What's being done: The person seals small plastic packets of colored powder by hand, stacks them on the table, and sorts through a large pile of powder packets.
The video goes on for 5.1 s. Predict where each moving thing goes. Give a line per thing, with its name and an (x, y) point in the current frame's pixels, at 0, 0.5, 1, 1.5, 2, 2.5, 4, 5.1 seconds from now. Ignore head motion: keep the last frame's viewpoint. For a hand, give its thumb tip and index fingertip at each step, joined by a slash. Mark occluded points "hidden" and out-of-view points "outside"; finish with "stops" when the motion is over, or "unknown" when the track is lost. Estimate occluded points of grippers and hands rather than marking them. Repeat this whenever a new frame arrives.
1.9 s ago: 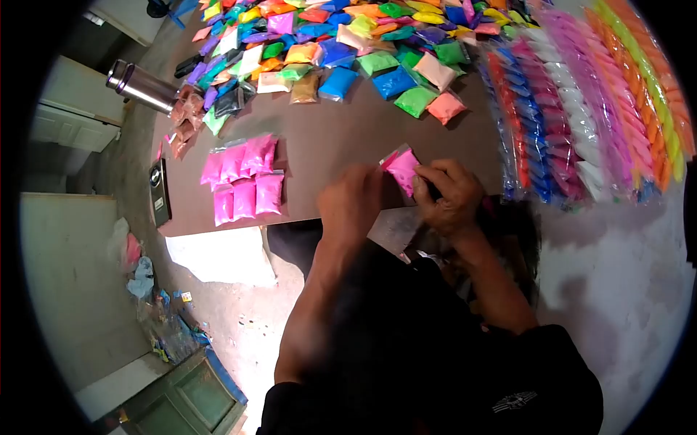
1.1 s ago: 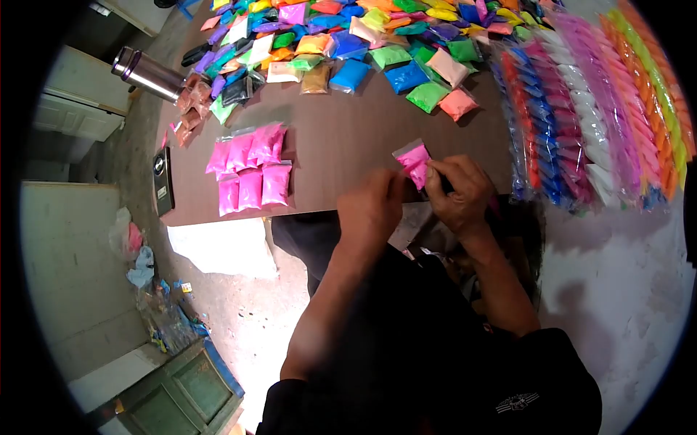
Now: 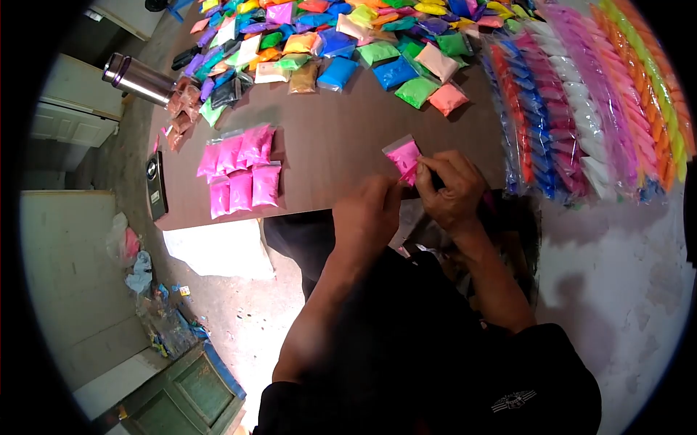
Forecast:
pink powder packet: (404, 158) (407, 160) (404, 159) (404, 161) (404, 166) (402, 171) (335, 185) (211, 201)
thin pink plastic tool: (407, 173) (403, 153) (399, 135) (375, 144) (187, 191) (183, 169) (179, 172) (176, 170)
left hand: (393, 185)/(387, 187) (394, 166)/(390, 169) (388, 140)/(381, 141) (361, 157)/(353, 158) (186, 206)/(189, 205) (180, 177)/(183, 178) (178, 180)/(180, 180) (175, 180)/(181, 181)
right hand: (423, 164)/(425, 162) (424, 170)/(427, 166) (423, 169)/(429, 165) (423, 173)/(426, 169) (395, 207)/(403, 156) (390, 210)/(401, 154) (333, 211)/(317, 187) (208, 221)/(195, 201)

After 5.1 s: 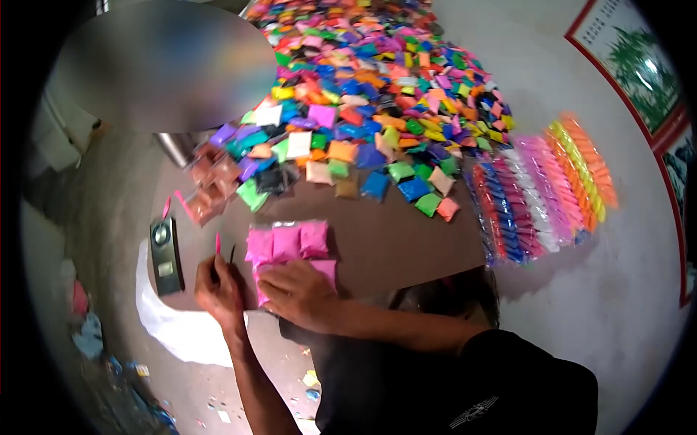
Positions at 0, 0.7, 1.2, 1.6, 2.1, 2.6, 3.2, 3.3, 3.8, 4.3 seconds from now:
thin pink plastic tool: (218, 247) (222, 246) (221, 248) (220, 248) (219, 248) (221, 250) (230, 250) (230, 251) (237, 253) (236, 256)
pink powder packet: hidden hidden hidden hidden hidden (431, 152) (407, 217) (404, 230) (399, 252) (405, 250)
left hand: (217, 258)/(220, 259) (224, 254)/(224, 260) (222, 253)/(220, 260) (219, 253)/(217, 261) (219, 254)/(218, 259) (221, 255)/(220, 260) (226, 256)/(224, 257) (228, 258)/(226, 259) (235, 263)/(231, 260) (231, 266)/(228, 261)
right hand: (272, 305)/(263, 285) (358, 279)/(356, 270) (399, 251)/(399, 242) (449, 116)/(452, 112) (451, 107)/(458, 114) (442, 150)/(439, 149) (419, 218)/(411, 205) (416, 231)/(404, 217) (407, 239)/(396, 236) (413, 238)/(402, 235)

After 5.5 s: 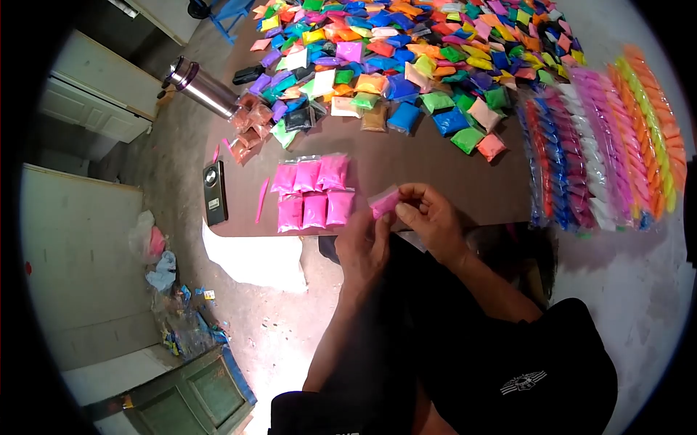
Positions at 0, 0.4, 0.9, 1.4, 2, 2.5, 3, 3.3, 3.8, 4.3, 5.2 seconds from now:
pink powder packet: (384, 202) (408, 201) (402, 213) (409, 222) (419, 187) (380, 125) (381, 113) (392, 103) (397, 97) (382, 124) (401, 225)
left hand: (385, 217)/(381, 212) (410, 232)/(396, 219) (401, 220)/(399, 214) (408, 209)/(412, 210) (416, 176)/(417, 181) (392, 116)/(403, 139) (385, 116)/(388, 131) (394, 109)/(396, 121) (405, 104)/(406, 116) (391, 134)/(393, 146) (387, 214)/(390, 223)
right hand: (401, 205)/(396, 190) (410, 199)/(403, 188) (411, 201)/(398, 196) (412, 207)/(407, 205) (426, 170)/(424, 170) (385, 113)/(385, 122) (386, 95)/(385, 112) (400, 81)/(393, 100) (404, 78)/(395, 95) (384, 97)/(381, 116) (404, 207)/(407, 216)

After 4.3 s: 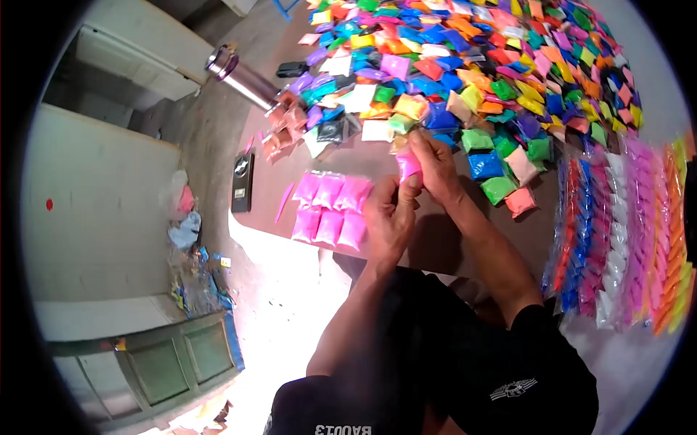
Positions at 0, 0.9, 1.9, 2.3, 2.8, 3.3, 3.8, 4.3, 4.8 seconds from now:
pink powder packet: (407, 163) (402, 268) (393, 262) (394, 254) (394, 241) (402, 238) (403, 241) (418, 247) (422, 243)
left hand: (413, 178)/(414, 188) (390, 255)/(393, 263) (389, 266)/(389, 271) (389, 262)/(391, 271) (389, 256)/(394, 262) (394, 252)/(390, 257) (401, 248)/(400, 251) (410, 243)/(410, 248) (407, 232)/(408, 236)
right hand: (414, 135)/(408, 154) (409, 252)/(411, 260) (400, 253)/(404, 265) (405, 242)/(404, 258) (403, 229)/(402, 246) (416, 229)/(410, 239) (413, 235)/(410, 246) (429, 241)/(428, 243) (427, 248)/(429, 240)

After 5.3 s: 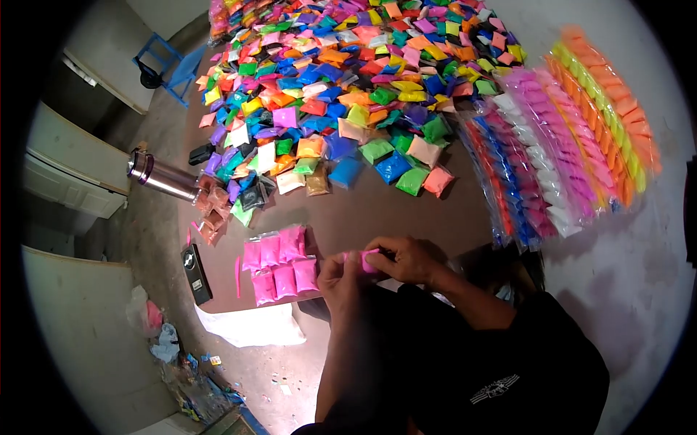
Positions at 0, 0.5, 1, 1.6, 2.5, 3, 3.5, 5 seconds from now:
pink powder packet: (363, 261) (361, 259) (364, 258) (363, 262) (362, 258) (363, 252) (365, 249) (394, 316)
left hand: (351, 254)/(355, 255) (353, 257)/(358, 261) (357, 259)/(359, 260) (349, 258)/(356, 259) (360, 256)/(365, 261) (361, 257)/(363, 265) (357, 256)/(360, 263) (390, 316)/(391, 314)
right hand: (369, 259)/(370, 253) (368, 251)/(369, 249) (369, 245)/(372, 249) (368, 247)/(369, 250) (369, 250)/(372, 249) (371, 247)/(373, 241) (371, 245)/(372, 239) (393, 302)/(391, 299)

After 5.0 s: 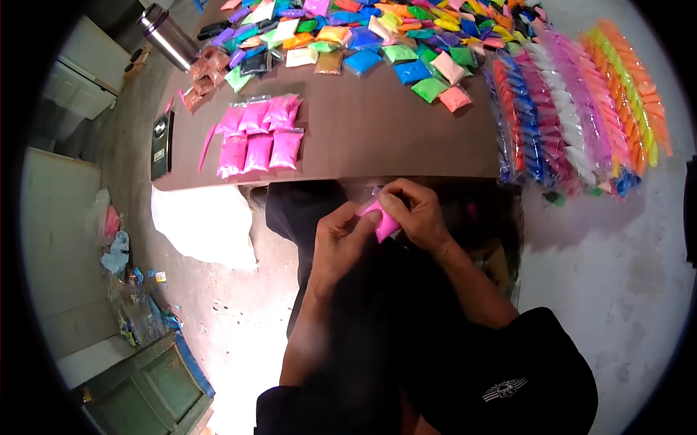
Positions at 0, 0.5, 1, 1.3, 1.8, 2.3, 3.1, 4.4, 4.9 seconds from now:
pink powder packet: (380, 220) (369, 230) (365, 222) (368, 216) (366, 219) (367, 227) (369, 236) (372, 216) (374, 214)
left hand: (376, 216)/(375, 217) (370, 230)/(370, 228) (366, 227)/(366, 236) (368, 228)/(371, 236) (364, 223)/(366, 232) (358, 220)/(362, 230) (360, 224)/(364, 231) (371, 224)/(372, 230) (376, 231)/(371, 224)
right hand: (384, 200)/(381, 197) (373, 209)/(369, 217) (372, 204)/(371, 220) (378, 198)/(374, 214) (373, 205)/(371, 215) (368, 217)/(367, 220) (371, 222)/(368, 223) (382, 208)/(375, 205) (382, 209)/(375, 200)

